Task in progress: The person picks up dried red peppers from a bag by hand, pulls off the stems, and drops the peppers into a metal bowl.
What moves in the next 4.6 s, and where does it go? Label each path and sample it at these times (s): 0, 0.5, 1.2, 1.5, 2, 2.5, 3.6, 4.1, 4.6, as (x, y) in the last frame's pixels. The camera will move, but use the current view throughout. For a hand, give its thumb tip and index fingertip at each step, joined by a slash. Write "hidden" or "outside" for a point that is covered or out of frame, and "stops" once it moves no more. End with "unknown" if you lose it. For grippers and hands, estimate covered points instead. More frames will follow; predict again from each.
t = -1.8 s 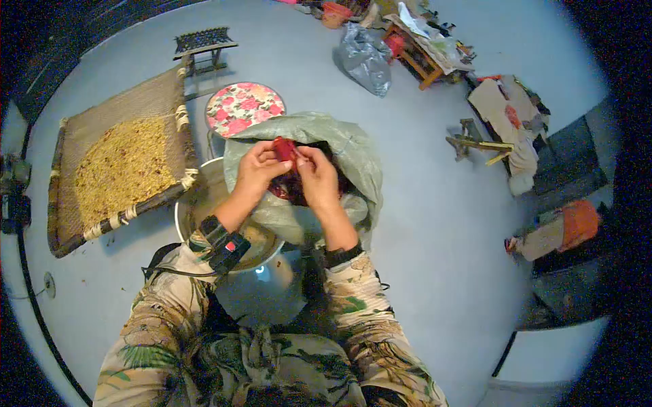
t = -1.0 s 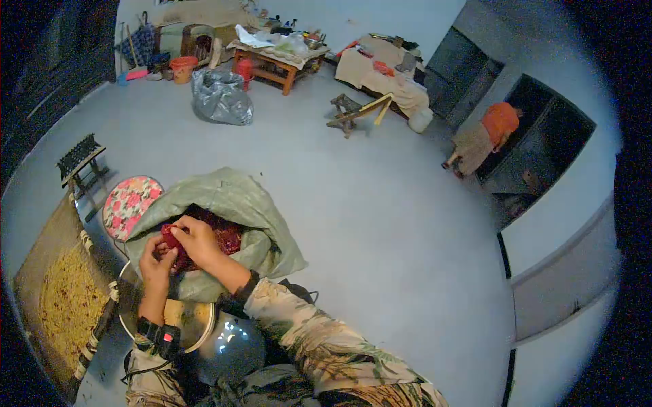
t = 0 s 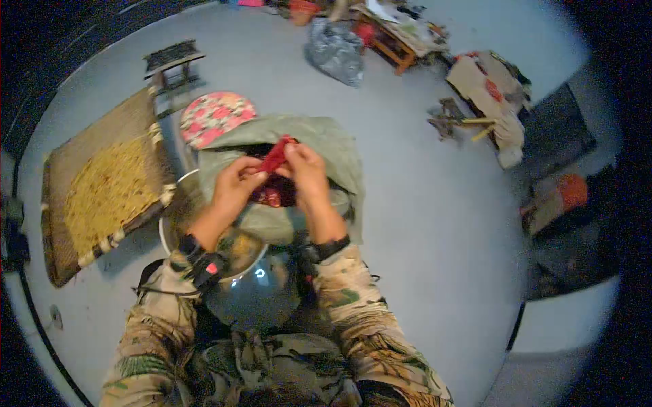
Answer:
broad dried red pepper: (277, 155) (264, 157) (237, 160) (232, 171) (232, 171) hidden hidden hidden hidden
slender dried red pepper: hidden hidden hidden hidden hidden (276, 160) (246, 171) stops
left hand: (263, 176)/(262, 166) (256, 174)/(252, 156) (240, 161)/(234, 149) (235, 164)/(229, 151) (233, 169)/(227, 158) (237, 173)/(232, 162) (240, 173)/(240, 159) (247, 177)/(246, 161) (243, 169)/(240, 151)
right hand: (289, 147)/(284, 149) (276, 157)/(275, 155) (296, 145)/(291, 150) (284, 170)/(295, 164) (278, 194)/(287, 183) (283, 166)/(287, 167) (258, 167)/(257, 156) (250, 175)/(251, 167) (257, 173)/(260, 167)

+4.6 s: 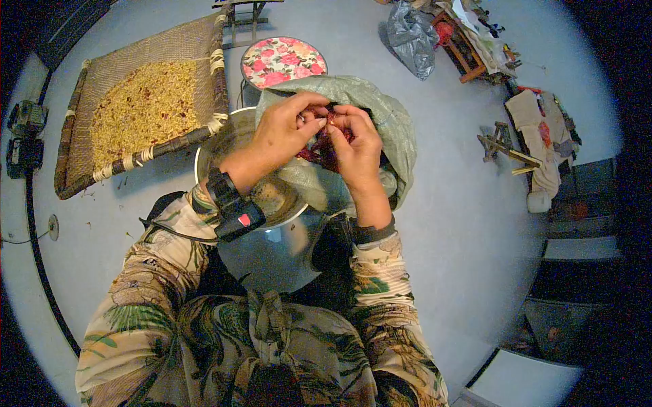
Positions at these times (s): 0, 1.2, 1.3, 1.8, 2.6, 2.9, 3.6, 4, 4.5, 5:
left hand: (321, 120)/(322, 101) (316, 123)/(314, 98) (309, 117)/(305, 92) (271, 134)/(259, 114) (297, 119)/(298, 85) (285, 122)/(288, 93) (289, 119)/(286, 88) (308, 188)/(321, 176) stops
right hand: (333, 129)/(337, 124) (343, 124)/(348, 118) (358, 122)/(364, 117) (318, 155)/(323, 144) (343, 145)/(346, 130) (340, 142)/(341, 131) (350, 154)/(361, 148) (328, 158)/(350, 142) (362, 140)/(370, 133) (379, 129)/(387, 128)

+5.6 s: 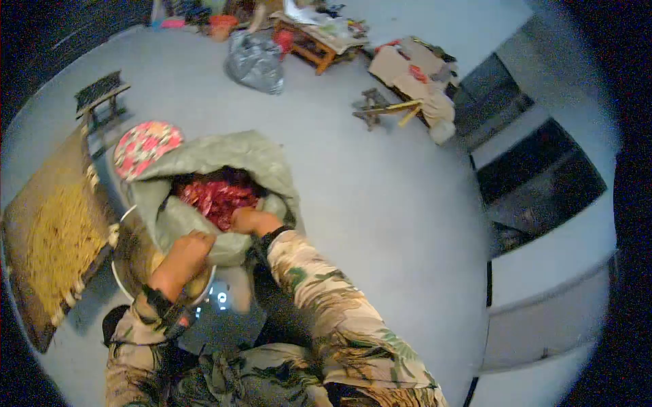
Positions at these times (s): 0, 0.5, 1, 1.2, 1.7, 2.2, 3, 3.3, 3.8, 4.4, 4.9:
green woven sack of peppers: (218, 195) (234, 190) (235, 191) (233, 193) (232, 200) (237, 198) (229, 201) (216, 203) (205, 200) (204, 198) (216, 192)
left hand: (205, 250)/(211, 243) (218, 262)/(234, 251) (216, 262)/(225, 247) (212, 256)/(217, 238) (187, 247)/(186, 226) (147, 213)/(133, 188) (163, 215)/(155, 189) (164, 216)/(155, 192) (160, 215)/(151, 190) stops
right hand: (230, 227)/(234, 225) (233, 227)/(230, 223) (238, 205)/(241, 197) (246, 197)/(249, 190) (243, 213)/(245, 206) (242, 219)/(245, 216) (239, 218)/(239, 211) (232, 212)/(234, 199) (205, 215)/(193, 196) (240, 194)/(242, 182) (199, 196)/(187, 187)

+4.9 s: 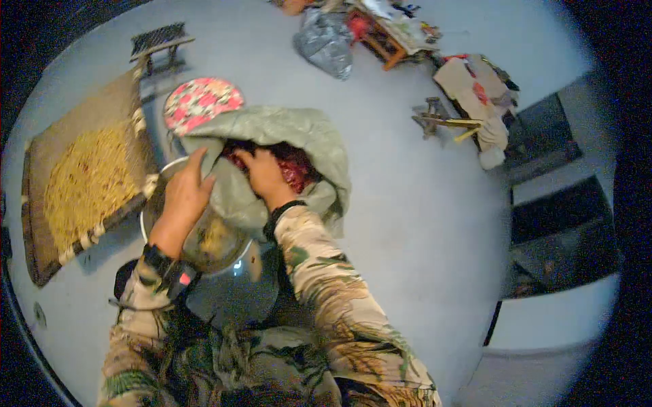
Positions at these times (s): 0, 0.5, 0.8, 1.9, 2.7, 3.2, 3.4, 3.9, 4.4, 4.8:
left hand: (212, 177)/(203, 147) (212, 178)/(205, 147) (216, 182)/(207, 151) (205, 186)/(194, 157) (207, 192)/(196, 162) (202, 194)/(194, 165) (195, 189)/(197, 162) (197, 189)/(200, 161) (200, 188)/(203, 162) (201, 188)/(207, 162)
right hand: (251, 164)/(241, 153) (274, 163)/(278, 154) (278, 176)/(283, 163) (307, 172)/(311, 160) (431, 240)/(431, 240) (371, 221)/(376, 209) (334, 213)/(339, 198) (307, 205)/(312, 192) (263, 197)/(268, 170) (271, 188)/(269, 176)

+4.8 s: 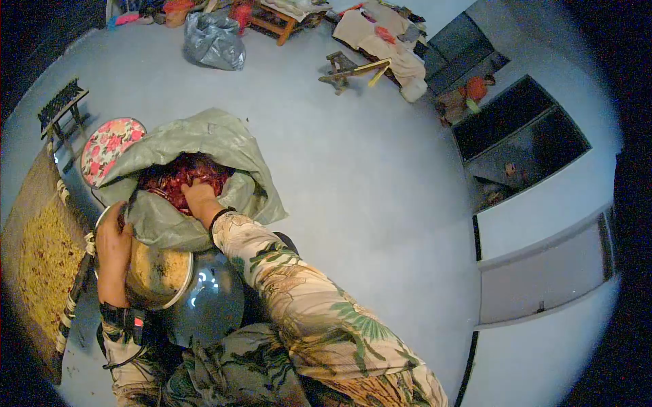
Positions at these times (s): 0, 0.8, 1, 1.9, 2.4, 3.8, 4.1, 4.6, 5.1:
green woven sack of peppers: (191, 179) (195, 180) (207, 179) stops
handful of dried red peppers: hidden (170, 185) (165, 188) (162, 187) (153, 184) (152, 227) (158, 223) (154, 232) (160, 223)
left hand: (126, 225)/(121, 201) (149, 215)/(137, 185) (168, 209)/(154, 176) (164, 199)/(162, 191) (155, 191)/(159, 188) (154, 208)/(154, 197) (162, 207)/(162, 194) (162, 212)/(161, 192) (170, 206)/(167, 188)
right hand: (191, 198)/(186, 188) (183, 195)/(187, 183) (173, 196)/(176, 193) (165, 193)/(166, 191) (193, 174)/(196, 170) (484, 204)/(497, 206) (426, 165)/(432, 158) (211, 215)/(207, 199) (201, 188)/(199, 181)

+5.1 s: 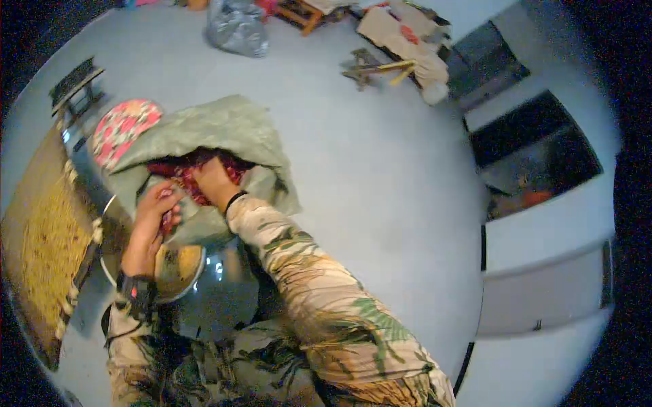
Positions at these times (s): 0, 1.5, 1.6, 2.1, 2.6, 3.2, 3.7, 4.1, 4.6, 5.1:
handful of dried red peppers: (167, 209) (175, 183) (174, 183) (166, 200) (167, 203) (165, 203) (172, 202) (172, 190) (170, 183) (190, 174)
left hand: (176, 196)/(173, 182) (177, 178)/(164, 157) (177, 178)/(166, 158) (169, 187)/(166, 169) (170, 190)/(166, 170) (168, 189)/(165, 172) (175, 187)/(170, 171) (174, 181)/(164, 162) (177, 178)/(156, 150) (179, 180)/(170, 158)
right hand: (200, 181)/(199, 175) (184, 187)/(185, 171) (196, 181)/(197, 166) (435, 176)/(442, 173) (495, 208)/(501, 210) (491, 208)/(498, 209) (312, 150)/(314, 136) (173, 184)/(178, 168) (174, 180)/(168, 182) (189, 170)/(184, 167)

